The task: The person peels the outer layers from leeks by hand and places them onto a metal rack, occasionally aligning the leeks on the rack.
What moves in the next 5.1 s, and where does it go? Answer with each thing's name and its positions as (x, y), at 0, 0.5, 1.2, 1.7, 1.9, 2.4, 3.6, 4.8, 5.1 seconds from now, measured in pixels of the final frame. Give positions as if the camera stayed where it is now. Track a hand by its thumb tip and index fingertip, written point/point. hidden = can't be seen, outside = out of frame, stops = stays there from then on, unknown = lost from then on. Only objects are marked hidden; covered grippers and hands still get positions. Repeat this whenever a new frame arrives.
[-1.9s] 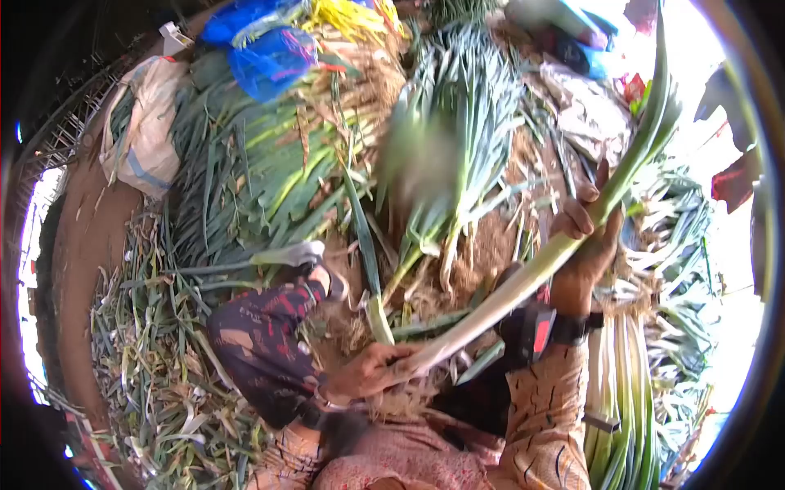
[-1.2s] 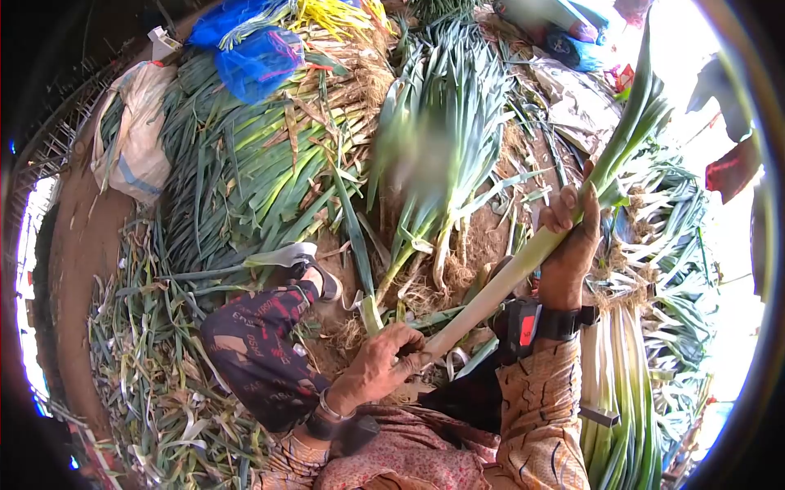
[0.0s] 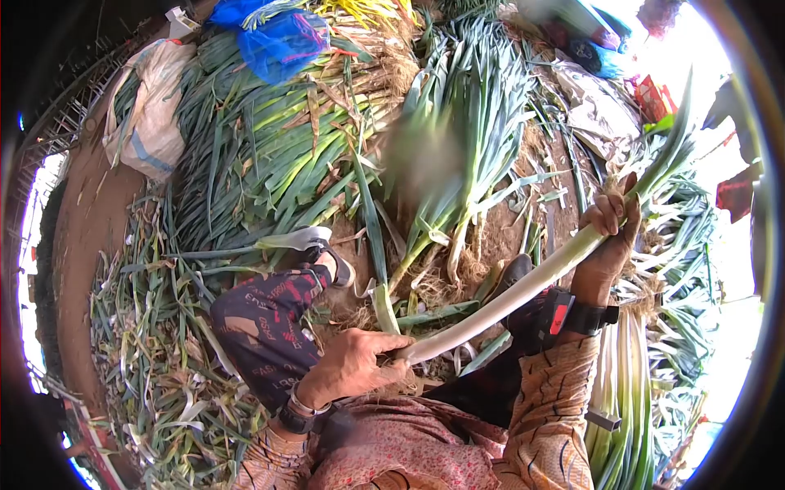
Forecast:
long leek with white stalk: (548, 272) (553, 280) (535, 265) (547, 272) (551, 270) (536, 254) (694, 441) hidden hidden
left hand: (405, 363)/(409, 340) (412, 375)/(419, 351) (404, 345)/(408, 323) (408, 351)/(406, 334) (409, 346)/(405, 337) (432, 349)/(435, 313) (347, 287)/(346, 298) (495, 340)/(496, 345) (471, 326)/(472, 333)
right hand: (638, 204)/(631, 172) (647, 208)/(638, 175) (623, 198)/(610, 186) (638, 203)/(618, 172) (641, 201)/(620, 165) (599, 188)/(587, 176) unknown

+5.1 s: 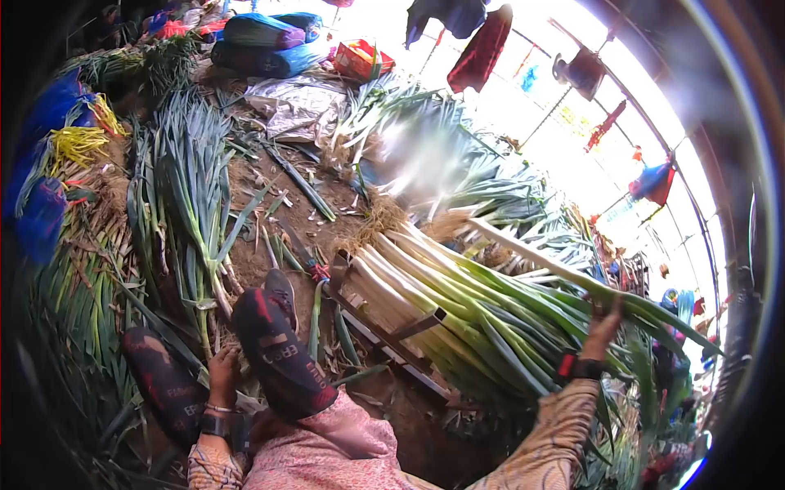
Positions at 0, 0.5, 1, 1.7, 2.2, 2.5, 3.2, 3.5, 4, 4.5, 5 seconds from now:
long leek with white stalk: (570, 274) (495, 269) (476, 261) (468, 261) (472, 261) (477, 261) (462, 255) (462, 255) hidden hidden hidden
leek with spreading green leaves: (190, 288) (190, 288) (190, 288) (190, 288) (190, 288) (190, 288) (190, 288) (190, 288) (192, 279) (228, 286) (195, 282)
left hand: (233, 348)/(240, 351) (230, 354)/(235, 361) (244, 352)/(250, 349) (233, 363)/(238, 363) (230, 378)/(232, 377) (242, 369)/(246, 369) (232, 378)/(238, 379) (228, 382)/(229, 382) (169, 329)/(164, 322) (211, 328)/(211, 341) (167, 339)/(175, 353)
right hand: (620, 294)/(615, 290) (526, 278)/(518, 276) (494, 283)/(490, 263) (493, 278)/(489, 263) (492, 274)/(489, 262) (498, 278)/(494, 264) (496, 262)/(491, 246) (462, 201)/(461, 179) (162, 259)/(150, 243) (180, 241)/(189, 229) (161, 275)/(154, 266)

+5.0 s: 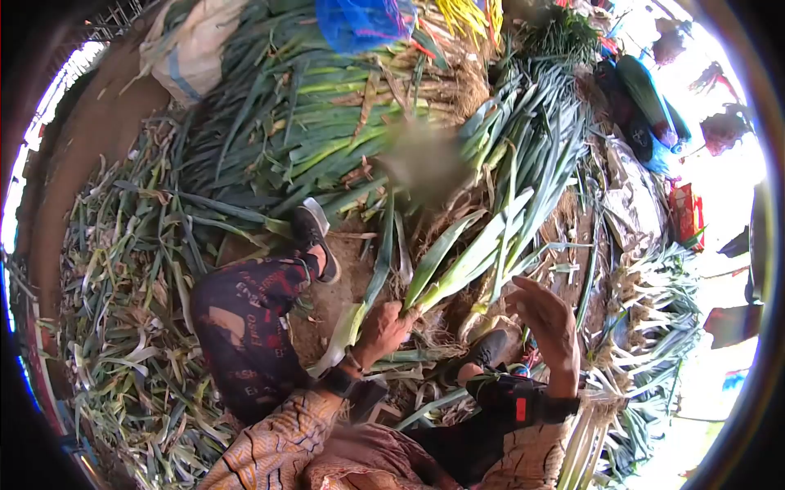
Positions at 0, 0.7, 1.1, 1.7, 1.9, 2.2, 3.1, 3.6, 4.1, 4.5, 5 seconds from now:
leek with spreading green leaves: (472, 263) (510, 283) (549, 298) (542, 308) (564, 286) (555, 296) (550, 309) (544, 312) stops
peeled outer leek leaf: hidden (574, 355) (553, 327) (213, 280) (101, 298) hidden hidden hidden hidden hidden hidden
peeled outer leek leaf: hidden hidden (553, 237) (569, 235) (590, 256) (376, 285) (462, 348) (461, 377) (460, 306) (433, 339) (433, 339)
left hand: (419, 308)/(404, 318) (463, 366)/(492, 344) (425, 355)/(433, 326) (300, 435)/(337, 422) (167, 385)/(191, 383) (385, 379)/(376, 342) (436, 370)/(417, 363) (407, 401)/(415, 382) (408, 385)/(403, 329) (421, 399)/(435, 389) (425, 400)/(426, 386)
right hand: (519, 306)/(518, 281) (563, 294)/(555, 271) (601, 280)/(596, 275) (601, 288)/(600, 278) (631, 284)/(629, 289) (624, 289)/(619, 292) (618, 282)/(631, 282) (600, 291)/(626, 286) (610, 284)/(628, 288) (590, 308)/(603, 282) (594, 300)/(616, 280)

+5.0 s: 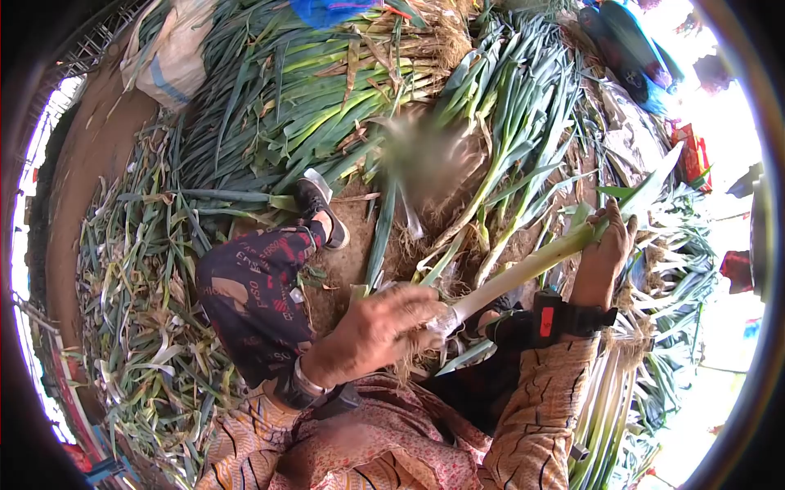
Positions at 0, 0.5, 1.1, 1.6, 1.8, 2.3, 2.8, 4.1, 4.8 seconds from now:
leek with spreading green leaves: (558, 250) (552, 249) (554, 250) (555, 236) (558, 238) (572, 236) (576, 233) (576, 251) (565, 255)
left hand: (437, 333)/(436, 317) (440, 327)/(448, 314) (447, 348)/(456, 321) (444, 425)/(450, 421) (387, 366)/(376, 357) (426, 298)/(441, 287) (379, 259)/(384, 267) (421, 294)/(424, 280) (510, 288)/(497, 238)
right hand: (602, 221)/(622, 198) (594, 218)/(607, 195) (606, 204)/(623, 201) (599, 206)/(598, 200) (612, 199)/(617, 199) (625, 201)/(639, 200) (634, 210)/(633, 217) (654, 220)/(643, 232) (636, 206)/(621, 205)

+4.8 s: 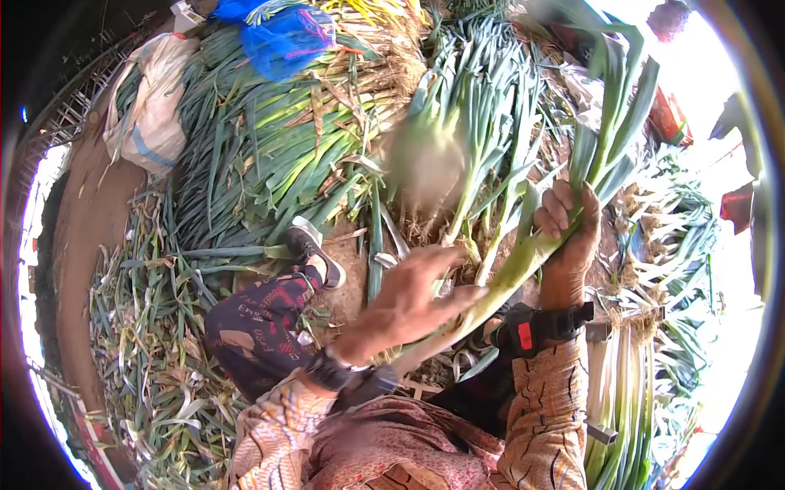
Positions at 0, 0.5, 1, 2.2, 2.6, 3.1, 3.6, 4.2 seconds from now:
leek with spreading green leaves: (530, 255) (554, 249) (554, 258) (564, 235) (551, 243) (516, 209) (564, 229) (581, 245)
leek leaf with white sheath: (530, 211) (400, 244) (328, 274) (420, 289) (420, 289) (420, 289) hidden hidden
leek leaf with white sheath: hidden hidden hidden hidden (626, 125) (573, 100) (340, 242) (237, 292)
left hand: (477, 297)/(462, 253) (393, 248)/(405, 237) (312, 310)/(340, 300) (447, 342)/(449, 310) (421, 350)/(442, 344) (517, 227)/(504, 195) (342, 238)/(353, 229) (217, 283)/(229, 271)
right hand: (592, 188)/(577, 192) (614, 185)/(593, 167) (618, 193)/(607, 202) (628, 192)/(597, 171) (607, 197)/(585, 173) (544, 182)/(553, 166) (619, 187)/(613, 191) (636, 216)/(630, 223)

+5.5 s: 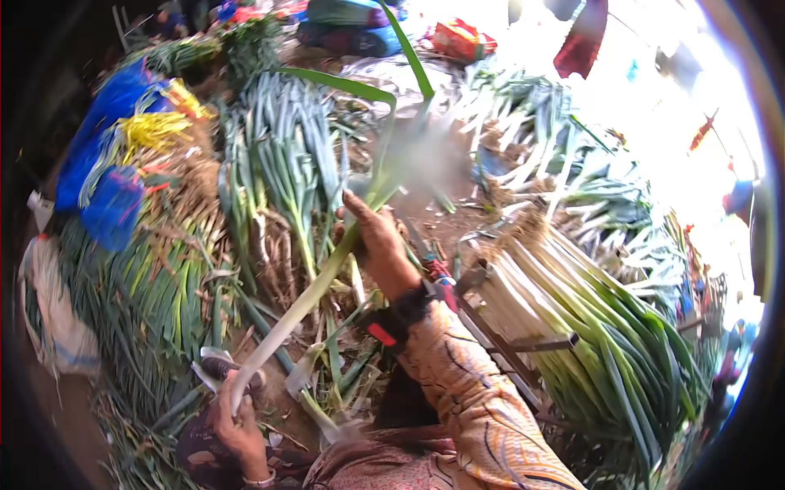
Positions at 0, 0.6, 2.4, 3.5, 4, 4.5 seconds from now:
leek with spreading green leaves: (337, 260) (685, 310) (629, 294) (662, 326) (611, 320) hidden
left hand: (248, 400)/(231, 380) (285, 399)/(273, 384) (319, 373)/(310, 359) (389, 365)/(391, 353) (313, 379)/(312, 365) (336, 282)/(330, 277)
right hand: (351, 193)/(354, 199) (733, 327)/(732, 317) (625, 306)/(623, 305) (624, 296)/(633, 269) (482, 274)/(467, 234) (384, 200)/(383, 193)

